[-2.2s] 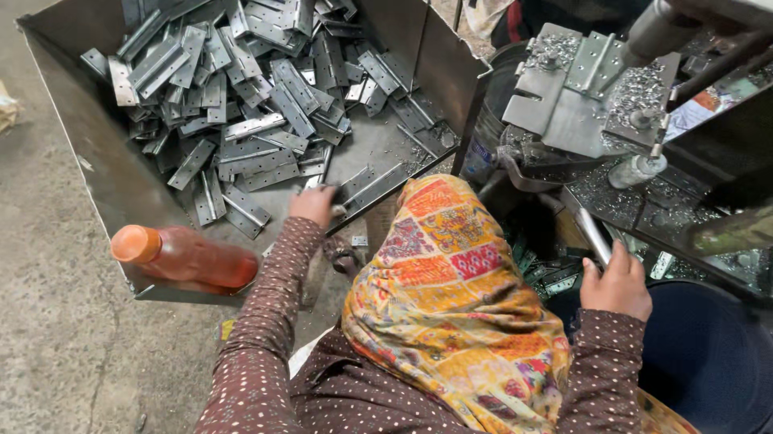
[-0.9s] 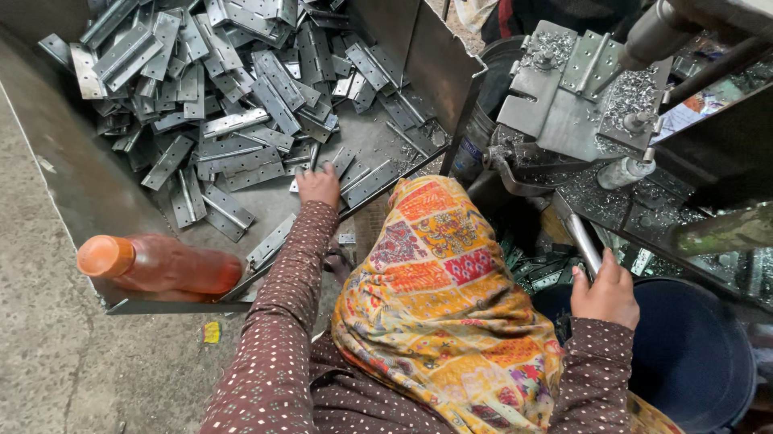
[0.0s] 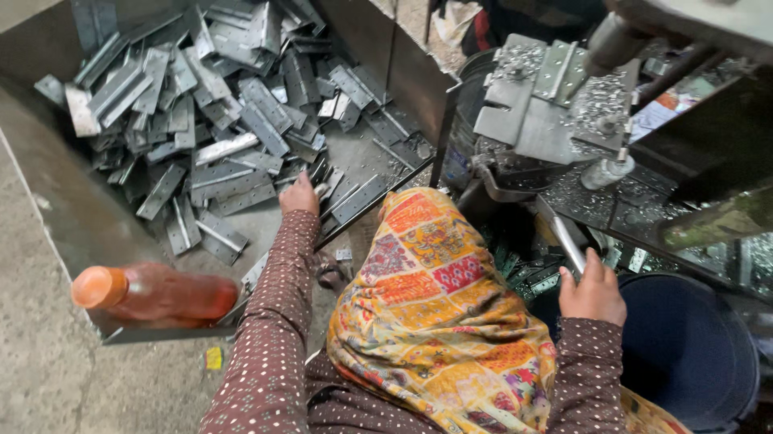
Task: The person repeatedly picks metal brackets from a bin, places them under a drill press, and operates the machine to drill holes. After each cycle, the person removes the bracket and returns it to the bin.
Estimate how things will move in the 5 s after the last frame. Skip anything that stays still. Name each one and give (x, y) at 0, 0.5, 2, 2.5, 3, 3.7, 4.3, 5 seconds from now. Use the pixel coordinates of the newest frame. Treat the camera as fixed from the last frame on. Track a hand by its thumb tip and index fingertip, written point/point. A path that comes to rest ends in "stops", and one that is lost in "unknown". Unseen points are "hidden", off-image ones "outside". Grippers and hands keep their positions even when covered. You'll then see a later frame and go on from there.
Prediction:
steel hinge bracket with holes: (314, 178) (486, 114) (539, 134) (538, 118) (542, 111) (551, 104) (546, 95) (545, 119)
steel drill press lever handle: (566, 241) (560, 246) (541, 250) (534, 249) (530, 253) (541, 245) (547, 244) (549, 243)
left hand: (305, 186)/(303, 176) (471, 116)/(467, 85) (520, 169)/(515, 155) (526, 145)/(519, 139) (525, 150)/(520, 143) (529, 141)/(521, 138) (525, 138)/(523, 133) (538, 139)/(534, 134)
right hand: (563, 270)/(591, 250) (561, 276)/(587, 258) (549, 291)/(566, 283) (524, 293)/(553, 285) (524, 297)/(546, 290) (538, 292)/(569, 273) (547, 281)/(572, 266) (556, 274)/(574, 258)

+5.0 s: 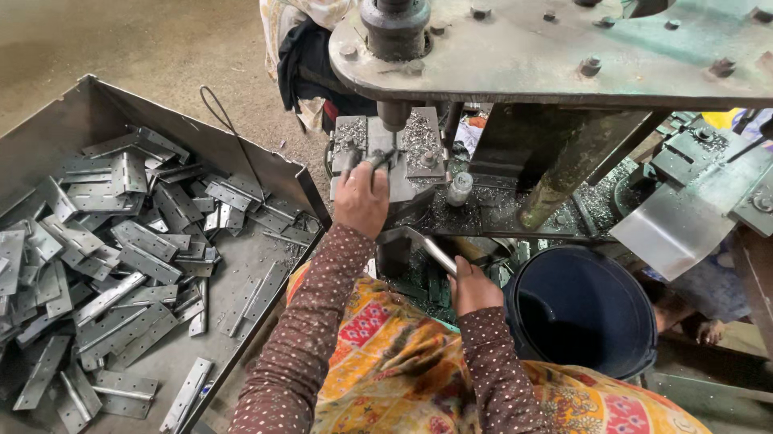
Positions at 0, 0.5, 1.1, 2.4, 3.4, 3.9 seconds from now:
steel hinge bracket with holes: (379, 162) (386, 184) (386, 165) (385, 138) (377, 123) (377, 123)
steel hinge bracket with holes: (265, 292) (265, 292) (265, 292) (265, 292) (264, 278) (246, 272)
left hand: (384, 177)/(379, 174) (388, 208)/(375, 194) (386, 192)/(379, 184) (382, 172)/(381, 173) (257, 290)/(253, 276) (253, 279)/(247, 275)
right hand: (452, 277)/(461, 258) (450, 278)/(460, 259) (453, 295)/(462, 284) (453, 295)/(470, 266) (451, 273)/(464, 245) (451, 274)/(465, 246)

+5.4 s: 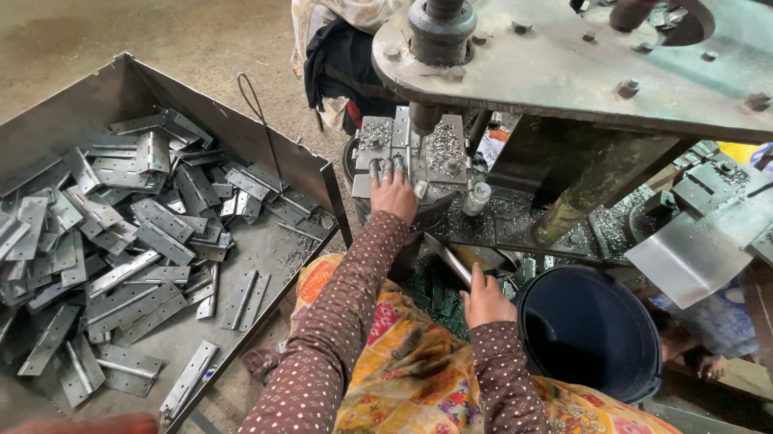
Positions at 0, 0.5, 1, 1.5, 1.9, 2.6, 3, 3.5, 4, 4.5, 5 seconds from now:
steel hinge bracket with holes: (407, 169) (405, 164) (404, 157) (404, 141) (408, 142) (417, 201) (389, 177) (409, 187) (409, 171) (406, 170) (407, 163)
steel drill press lever handle: (452, 262) (448, 268) (448, 270) (447, 270) (446, 280) (452, 260) (452, 259) (453, 264) (451, 268) stops
left hand: (410, 189)/(404, 182) (406, 193)/(400, 184) (402, 185)/(399, 181) (405, 179)/(402, 180) (406, 169)/(402, 171) (410, 217)/(410, 209) (409, 187)/(407, 173) (414, 219)/(402, 204) (409, 196)/(404, 193) stops
right hand: (464, 294)/(479, 266) (460, 310)/(479, 287) (461, 314)/(478, 287) (454, 322)/(474, 298) (459, 321)/(473, 298) (463, 283)/(479, 262) (464, 286)/(480, 258) (463, 292)/(478, 268) (468, 309)/(484, 297) (466, 307)/(481, 295) (467, 308)/(477, 305)

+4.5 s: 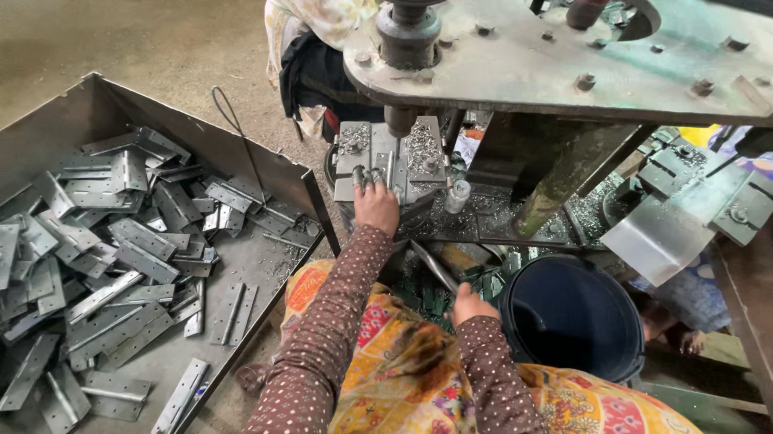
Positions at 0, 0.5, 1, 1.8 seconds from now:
steel hinge bracket with holes: (389, 172) (390, 166) (388, 160) (391, 148)

